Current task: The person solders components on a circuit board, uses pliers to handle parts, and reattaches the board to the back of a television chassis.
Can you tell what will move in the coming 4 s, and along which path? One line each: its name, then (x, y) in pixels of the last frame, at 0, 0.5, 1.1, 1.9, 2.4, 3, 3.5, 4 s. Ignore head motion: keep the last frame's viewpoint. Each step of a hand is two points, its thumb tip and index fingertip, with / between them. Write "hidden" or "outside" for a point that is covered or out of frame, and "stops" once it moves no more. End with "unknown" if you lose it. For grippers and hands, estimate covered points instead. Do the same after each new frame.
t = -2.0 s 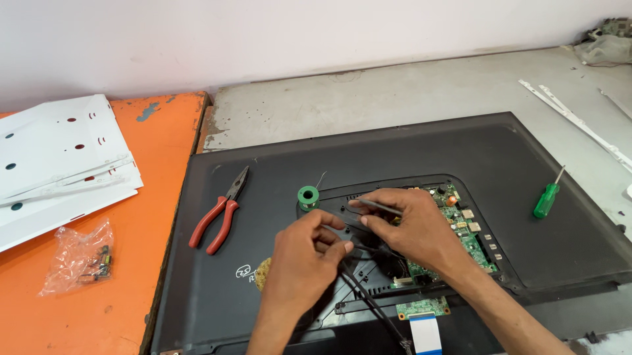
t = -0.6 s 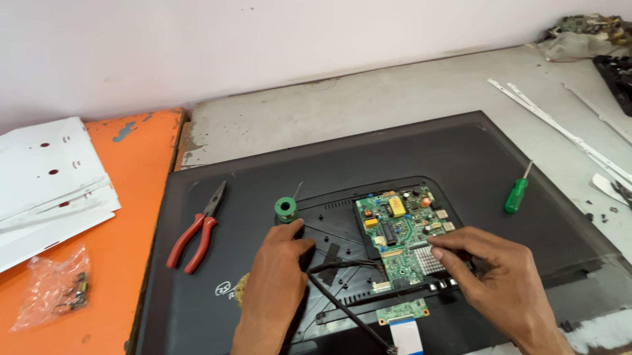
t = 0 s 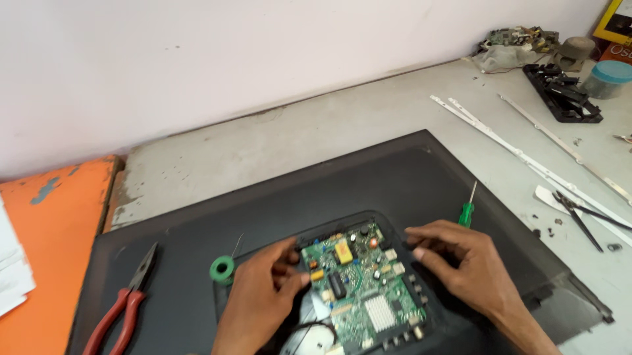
green main circuit board: (361, 288) (349, 255) (345, 251) (345, 260) (345, 259) (342, 259) (348, 260) (354, 265)
left hand: (306, 276)/(293, 236) (294, 283)/(285, 252) (301, 284)/(290, 253) (297, 292)/(292, 256) (322, 296)/(296, 254) (302, 283)/(301, 254) (301, 274)/(296, 272) (305, 278)/(300, 265)
right hand: (416, 254)/(409, 233) (388, 261)/(382, 232) (385, 255)/(381, 237) (342, 222)/(332, 217) (321, 223)/(311, 221) (338, 197)/(325, 193) (381, 238)/(380, 224) (344, 215)/(341, 207)

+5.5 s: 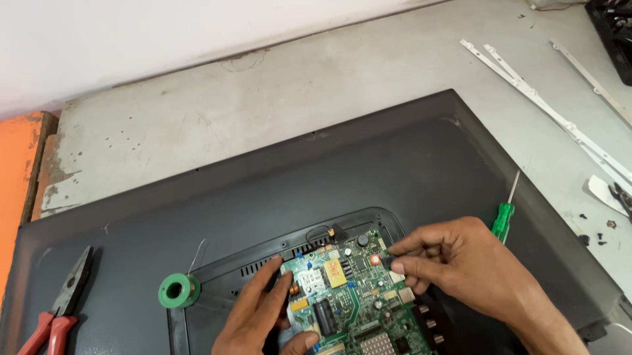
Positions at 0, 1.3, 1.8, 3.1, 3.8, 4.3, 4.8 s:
green main circuit board: (355, 304) (361, 331) (364, 334) (370, 332) (367, 328) (373, 317) (346, 293)
black cable: hidden outside outside outside outside (303, 347) hidden
left hand: (311, 327)/(285, 277) (311, 339)/(289, 277) (317, 347)/(289, 281) outside outside/(315, 349) outside/(321, 325) (306, 317)/(273, 260)
right hand: (394, 260)/(388, 254) (397, 264)/(392, 260) (397, 265)/(395, 262) (398, 280)/(401, 269) (409, 269)/(409, 256) (404, 260)/(405, 251) (396, 272)/(395, 263)

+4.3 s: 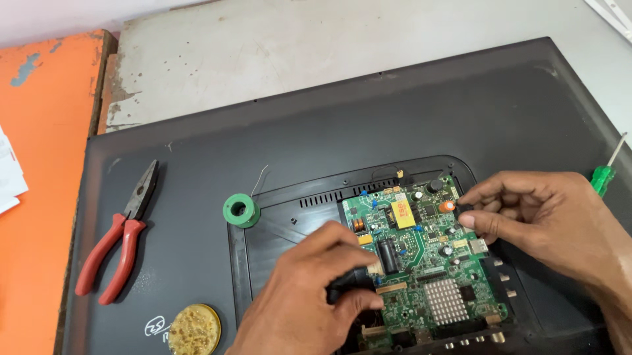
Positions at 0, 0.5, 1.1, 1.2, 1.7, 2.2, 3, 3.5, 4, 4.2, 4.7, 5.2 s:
green main circuit board: (427, 264) (393, 241) (394, 229) (394, 228) (391, 228) (392, 232) (416, 259) (430, 274) outside outside outside outside
left hand: (380, 303)/(376, 263) (352, 257)/(321, 199) (343, 233)/(343, 222) (344, 234)/(342, 224) (329, 236)/(329, 218) (342, 253)/(327, 226) (406, 246)/(406, 213) (365, 222)/(334, 159) (264, 239)/(306, 238) (245, 224)/(312, 237) (226, 200)/(343, 218) (214, 211)/(345, 217)
right hand: (463, 214)/(464, 206) (447, 228)/(446, 219) (452, 228)/(453, 220) (452, 227)/(453, 220) (447, 215)/(445, 210) (450, 221)/(450, 210) (477, 242)/(476, 180) (488, 271)/(512, 224) (339, 346)/(312, 322) (338, 313)/(293, 272) (269, 325)/(266, 288) (244, 341)/(287, 306)

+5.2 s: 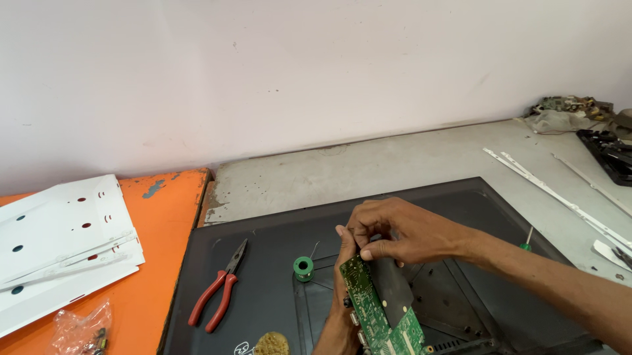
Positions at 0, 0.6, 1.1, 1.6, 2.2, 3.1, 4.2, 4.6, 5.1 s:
green main circuit board: (381, 308) (398, 296) (406, 299) (396, 300) (396, 294) (395, 287) (374, 283) (372, 285) (384, 283)
green-handled screwdriver: (526, 245) (526, 245) (526, 245) (526, 245) (526, 245) (526, 245) (376, 291) (373, 286) (368, 274)
left hand: (335, 227)/(386, 233) (377, 238)/(390, 225) (383, 241)/(394, 239) (376, 240)/(385, 233) (360, 218)/(383, 234) (391, 252)/(381, 236) (366, 236)/(376, 239) (372, 241)/(382, 240) (377, 240)/(361, 253)
right hand: (360, 258)/(373, 248) (391, 253)/(386, 240) (400, 247)/(399, 239) (397, 257)/(388, 242) (395, 252)/(389, 238) (397, 231)/(389, 229) (397, 310)/(393, 294) (383, 308)/(383, 289) (381, 309)/(377, 286)

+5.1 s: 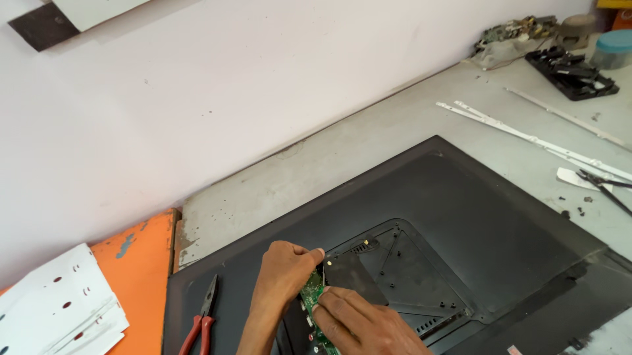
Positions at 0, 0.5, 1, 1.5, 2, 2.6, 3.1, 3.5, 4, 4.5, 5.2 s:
green-handled screwdriver: (326, 286) (326, 276) (324, 272) (321, 274) (323, 273) (322, 274) (326, 272) (329, 274) (329, 276) (330, 275) (509, 224)
right hand: (328, 328)/(318, 306) (324, 323)/(318, 302) (317, 325)/(314, 300) (318, 327)/(312, 303) (320, 325)/(316, 301) (322, 323)/(312, 302) (324, 323)/(313, 300) (336, 329)/(324, 306) (340, 328)/(323, 308) (344, 322)/(326, 301) (528, 220)/(507, 203)

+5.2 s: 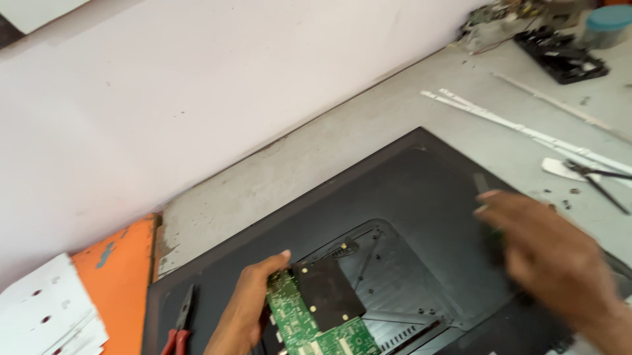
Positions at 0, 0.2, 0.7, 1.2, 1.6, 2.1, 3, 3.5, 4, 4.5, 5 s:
green main circuit board: (318, 311) (292, 303) (326, 310) (335, 333) (357, 318) (368, 299) (352, 286) (354, 287) (359, 285) (359, 287) (366, 297)
green-handled screwdriver: (492, 227) (555, 192) (577, 173) stops
left hand: (282, 257)/(292, 279) (272, 263)/(282, 277) (295, 245)/(300, 265) (315, 238)/(310, 270) (325, 255)/(316, 249) (300, 228)/(296, 234) (315, 281)/(295, 249) (315, 283)/(299, 254) (321, 284)/(305, 256) (320, 286)/(304, 258) (338, 292)/(312, 264)
right hand: (508, 227)/(484, 210) (577, 201)/(555, 177) (472, 307)/(461, 249) outside/(339, 283) (404, 312)/(385, 249) (394, 286)/(367, 237) (393, 277)/(373, 236) (384, 275)/(370, 237) (388, 271)/(374, 235) (391, 277)/(374, 235) (387, 262)/(385, 240)

